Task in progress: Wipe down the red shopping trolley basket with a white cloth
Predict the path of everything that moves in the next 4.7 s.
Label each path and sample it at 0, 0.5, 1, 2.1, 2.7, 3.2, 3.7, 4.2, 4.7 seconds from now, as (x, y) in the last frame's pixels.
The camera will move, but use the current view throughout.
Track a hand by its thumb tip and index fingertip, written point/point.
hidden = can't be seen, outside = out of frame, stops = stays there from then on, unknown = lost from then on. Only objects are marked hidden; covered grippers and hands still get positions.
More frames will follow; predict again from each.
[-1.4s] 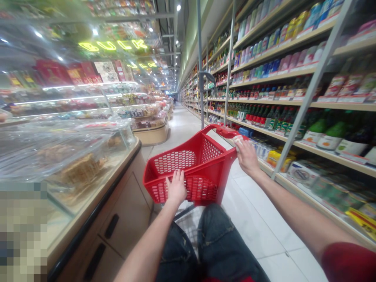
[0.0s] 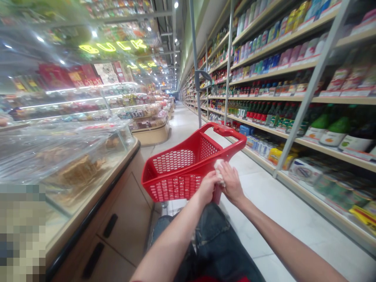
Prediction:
white cloth: (219, 171) (220, 174) (220, 173) (198, 175) (184, 180) (168, 180) (154, 186) (164, 179) (176, 174)
left hand: (222, 179)/(222, 172) (211, 194)/(212, 180) (206, 193)/(209, 179) (187, 194)/(188, 179) (176, 200)/(176, 184) (158, 206)/(158, 188) (149, 208)/(147, 191) (156, 207)/(155, 189) (167, 200)/(166, 183)
right hand: (223, 178)/(220, 163) (224, 183)/(215, 173) (223, 184)/(215, 175) (200, 187)/(193, 180) (185, 191)/(180, 185) (169, 193)/(163, 186) (156, 197)/(149, 194) (165, 191)/(160, 186) (178, 186)/(172, 180)

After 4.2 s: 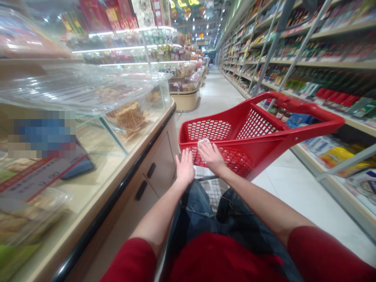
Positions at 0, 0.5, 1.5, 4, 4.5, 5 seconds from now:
red shopping trolley: (236, 142) (234, 142) (234, 140) (211, 139) (221, 140) (240, 137)
white cloth: (203, 144) (218, 143) (240, 142) hidden hidden hidden
left hand: (190, 168)/(191, 152) (201, 165)/(203, 149) (223, 161)/(226, 146) (216, 155)/(213, 141) (239, 156)/(237, 143) unknown
right hand: (203, 156)/(197, 150) (216, 155)/(211, 148) (238, 156)/(232, 147) unknown

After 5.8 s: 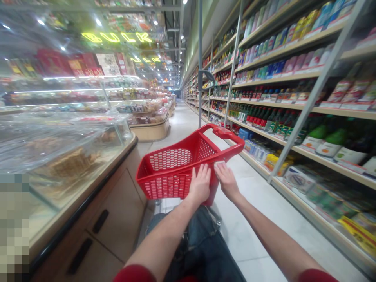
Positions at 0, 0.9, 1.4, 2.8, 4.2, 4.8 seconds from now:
white cloth: (219, 165) (207, 164) (193, 167) (147, 186) (180, 184) (215, 156)
left hand: (208, 184)/(210, 169) (193, 187)/(196, 172) (181, 189)/(183, 174) (141, 206)/(140, 189) (163, 193)/(163, 177) (158, 191)/(160, 174)
right hand: (222, 176)/(215, 167) (208, 173)/(202, 165) (194, 178)/(188, 170) (151, 196)/(144, 192) (184, 189)/(177, 183) (218, 158)/(213, 153)

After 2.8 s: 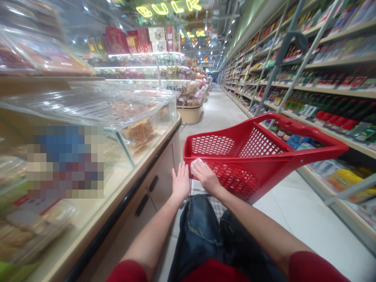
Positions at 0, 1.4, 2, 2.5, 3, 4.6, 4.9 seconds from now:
white cloth: (196, 164) (229, 172) (287, 151) (280, 146) (284, 147) hidden (241, 160)
left hand: (187, 180)/(187, 165) (210, 175)/(212, 160) (206, 172)/(209, 156) (209, 174)/(211, 158) (208, 175)/(210, 158) (280, 194)/(285, 175) (214, 177)/(213, 170)
right hand: (198, 175)/(192, 169) (233, 178)/(226, 170) (293, 156)/(284, 147) (289, 157)/(277, 148) (291, 163)/(284, 147) unknown

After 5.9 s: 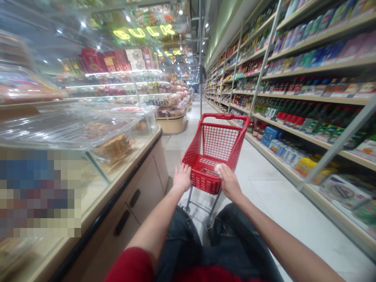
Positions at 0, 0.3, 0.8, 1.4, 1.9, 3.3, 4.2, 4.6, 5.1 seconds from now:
white cloth: (218, 169) (208, 169) (209, 168) (213, 168) (210, 167) (208, 166) (212, 167) (221, 165) (215, 169)
left hand: (192, 178)/(191, 167) (194, 181)/(196, 169) (193, 181)/(195, 168) (192, 182)/(195, 167) (192, 182)/(195, 167) (195, 185)/(199, 170) (200, 186)/(203, 172) (200, 186)/(202, 172) (220, 179)/(220, 168)
right hand: (224, 178)/(217, 168) (212, 179)/(207, 170) (215, 179)/(208, 169) (219, 180)/(212, 169) (213, 179)/(207, 169) (211, 178)/(207, 168) (217, 177)/(211, 167) (224, 177)/(221, 166) (221, 182)/(219, 170)

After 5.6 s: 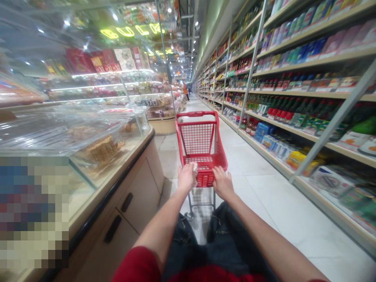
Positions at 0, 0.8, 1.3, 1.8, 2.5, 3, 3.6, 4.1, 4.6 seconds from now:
red shopping trolley: (201, 151) (200, 152) (200, 152) (200, 151) (200, 153) (200, 153) (200, 153) (200, 155) (196, 157)
white cloth: (194, 167) (204, 171) (206, 172) (192, 166) (214, 165) (212, 166) (217, 167) (207, 170) (215, 170)
left hand: (195, 171)/(196, 166) (204, 176)/(206, 171) (206, 177)/(207, 169) (189, 177)/(193, 170) (191, 183)/(191, 170) (190, 184)/(191, 169) (190, 185)/(191, 170) (191, 185)/(190, 171) (192, 186)/(189, 172)
right hand: (217, 181)/(213, 170) (216, 183)/(210, 172) (209, 183)/(206, 170) (190, 177)/(188, 167) (218, 177)/(212, 167) (218, 178)/(210, 167) (222, 176)/(216, 168) (214, 181)/(208, 172) (219, 175)/(217, 166)

